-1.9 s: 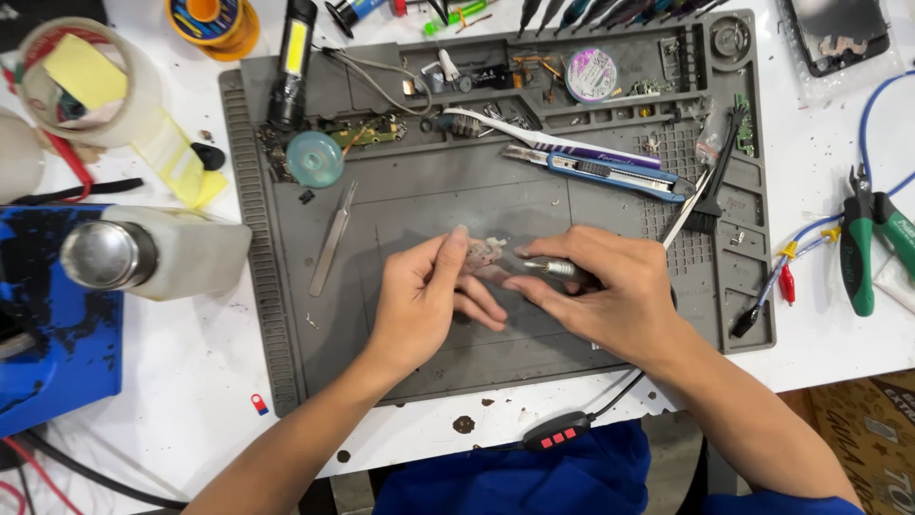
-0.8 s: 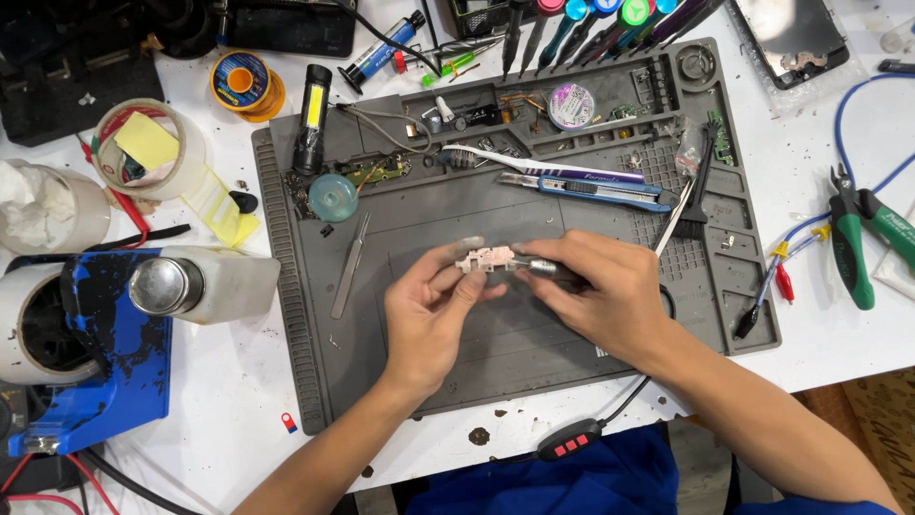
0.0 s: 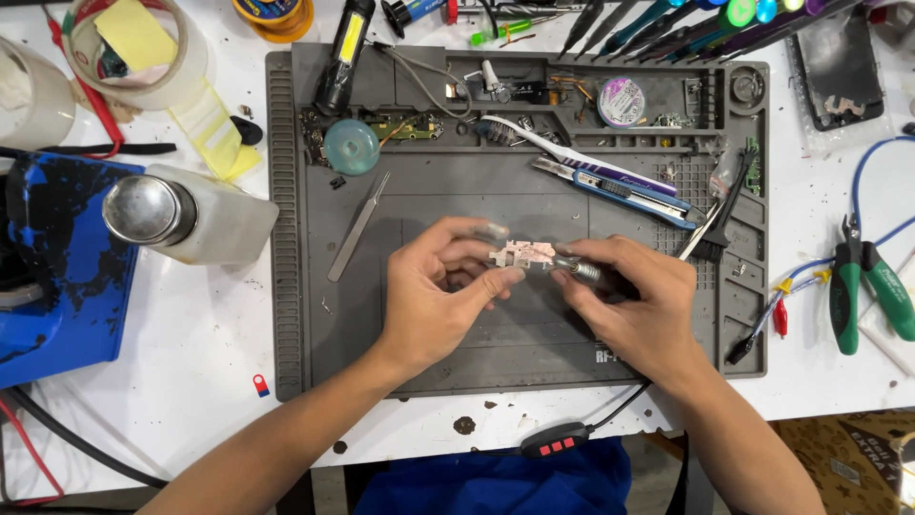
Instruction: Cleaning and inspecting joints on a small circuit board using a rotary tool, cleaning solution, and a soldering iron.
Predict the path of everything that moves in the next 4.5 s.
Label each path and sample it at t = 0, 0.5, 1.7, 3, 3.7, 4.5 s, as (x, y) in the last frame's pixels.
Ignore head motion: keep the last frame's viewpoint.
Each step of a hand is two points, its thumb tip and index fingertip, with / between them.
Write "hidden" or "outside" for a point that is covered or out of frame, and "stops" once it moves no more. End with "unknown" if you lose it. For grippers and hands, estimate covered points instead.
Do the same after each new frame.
small copper-colored circuit board: (523, 255) (527, 254) (523, 264) (531, 255) (555, 262) (519, 237)
silver corded rotary tool: (600, 278) (610, 276) (589, 282) (592, 245) (588, 259) (596, 242)
left hand: (520, 273)/(504, 235) (521, 273)/(500, 256) (526, 279)/(507, 256) (513, 261)/(514, 253) (545, 270)/(543, 264) (506, 257)/(491, 233)
right hand: (557, 264)/(556, 250) (562, 258)/(565, 248) (547, 275)/(548, 255) (550, 259)/(566, 208) (572, 268)/(563, 231) (594, 249)/(605, 197)

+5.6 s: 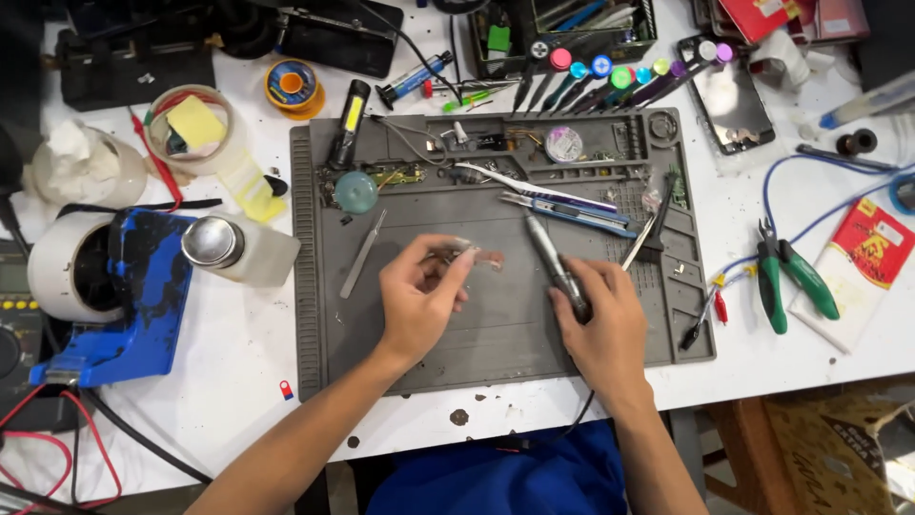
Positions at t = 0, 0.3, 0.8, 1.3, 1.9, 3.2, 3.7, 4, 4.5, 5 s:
small copper-colored circuit board: (480, 256) (456, 238) (507, 279) (490, 303) (468, 333) (209, 238) (170, 254) (175, 262) stops
silver corded rotary tool: (556, 267) (527, 278) (511, 286) stops
solvent dispenser bottle with metal flip lid: (244, 249) (244, 249) (244, 249) (244, 249) (241, 256) (211, 274) (236, 259) stops
left hand: (469, 257)/(466, 250) (438, 237)/(439, 232) (492, 275)/(498, 263) (433, 314)/(439, 320) (216, 252)/(194, 241) (274, 289)/(131, 250) (279, 250)/(204, 240) (281, 253)/(204, 242) (279, 257)/(202, 244) (284, 262)/(181, 238)
right hand: (558, 287)/(568, 260) (534, 315)/(554, 270) (520, 292)/(525, 263) (513, 304)/(506, 301) (481, 342)/(477, 328) (227, 230)/(211, 234) (202, 250)/(188, 257) (210, 258)/(193, 271) (214, 243)/(193, 277) (176, 252)/(197, 265)

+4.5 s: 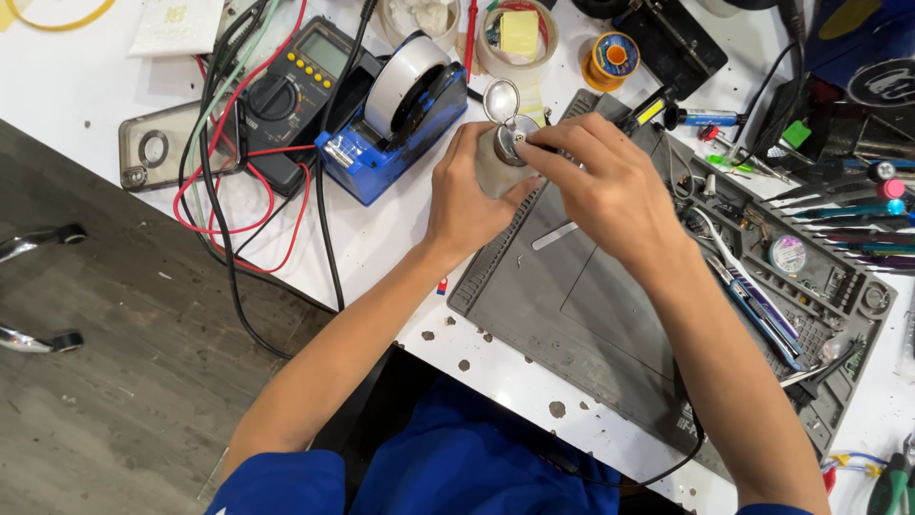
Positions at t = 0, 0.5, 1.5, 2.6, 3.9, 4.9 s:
small copper-colored circuit board: (518, 137) (526, 136) (706, 265) (700, 270) (702, 259) (696, 284)
left hand: (535, 183)/(500, 132) (538, 189)/(488, 116) (724, 273)/(708, 269) (694, 264)/(697, 259) (677, 252)/(674, 253) (693, 285)/(692, 281)
right hand: (560, 141)/(525, 154) (541, 128)/(539, 148) (707, 279)/(712, 261) (710, 274)/(719, 271) (704, 277)/(691, 263) (696, 288)/(706, 280)

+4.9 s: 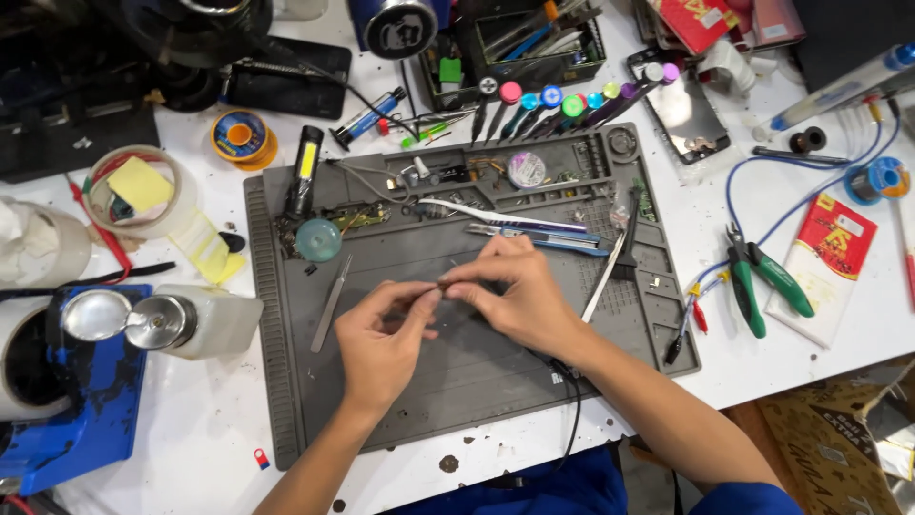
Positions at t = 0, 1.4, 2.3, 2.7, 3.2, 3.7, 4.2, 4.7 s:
small copper-colored circuit board: (442, 288) (442, 287) hidden hidden (420, 310) (424, 307) (427, 304) (431, 301)
white tissue: hidden hidden (421, 353) (418, 329) (431, 318) (428, 295) (441, 309) (440, 288)
left hand: (439, 291)/(437, 288) (205, 127)/(213, 147) (398, 270)/(382, 251) (418, 305)/(427, 287) (414, 286)/(399, 272) (422, 301)/(389, 280) (440, 315)/(429, 303) (408, 297)/(407, 288)
right hand: (447, 289)/(447, 277) (454, 284)/(449, 277) (433, 313)/(432, 304) (431, 313)/(423, 294) (420, 361)/(428, 255) (425, 308)/(437, 294) (447, 320)/(466, 306) (452, 275)/(448, 275)

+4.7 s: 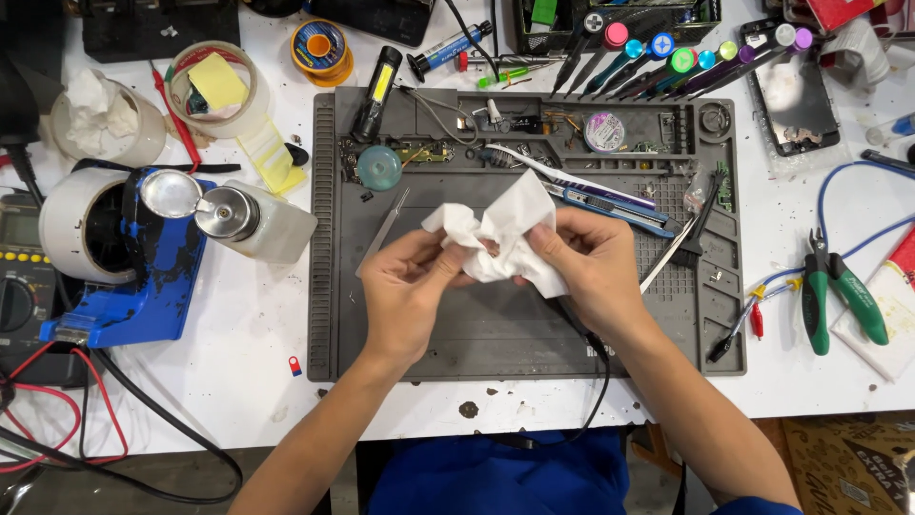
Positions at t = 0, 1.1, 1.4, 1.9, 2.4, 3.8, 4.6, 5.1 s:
small copper-colored circuit board: (489, 248) hidden hidden (491, 251) (489, 234) (503, 251) (483, 241) (511, 232)
white tissue: (500, 236) (529, 243) (501, 235) (488, 241) (501, 219) (490, 236) (492, 239) (479, 213)
right hand: (516, 225)/(510, 226) (510, 260)/(511, 240) (506, 246)/(509, 239) (500, 242)/(504, 232) (549, 205)/(566, 167) (519, 245)/(542, 253) (530, 241)/(567, 219) (526, 230)/(521, 239)

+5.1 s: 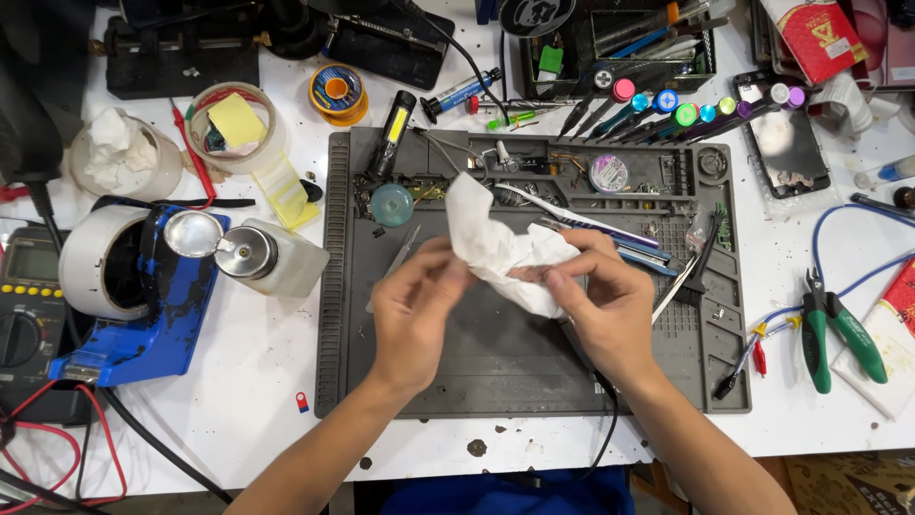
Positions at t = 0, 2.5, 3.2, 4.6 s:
small copper-colored circuit board: (530, 273) (640, 300) (774, 336) (521, 311)
white tissue: (505, 257) hidden (772, 256) (772, 256)
right hand: (546, 271)/(540, 280) (637, 298)/(655, 337) (788, 377)/(769, 328) (524, 322)/(536, 289)

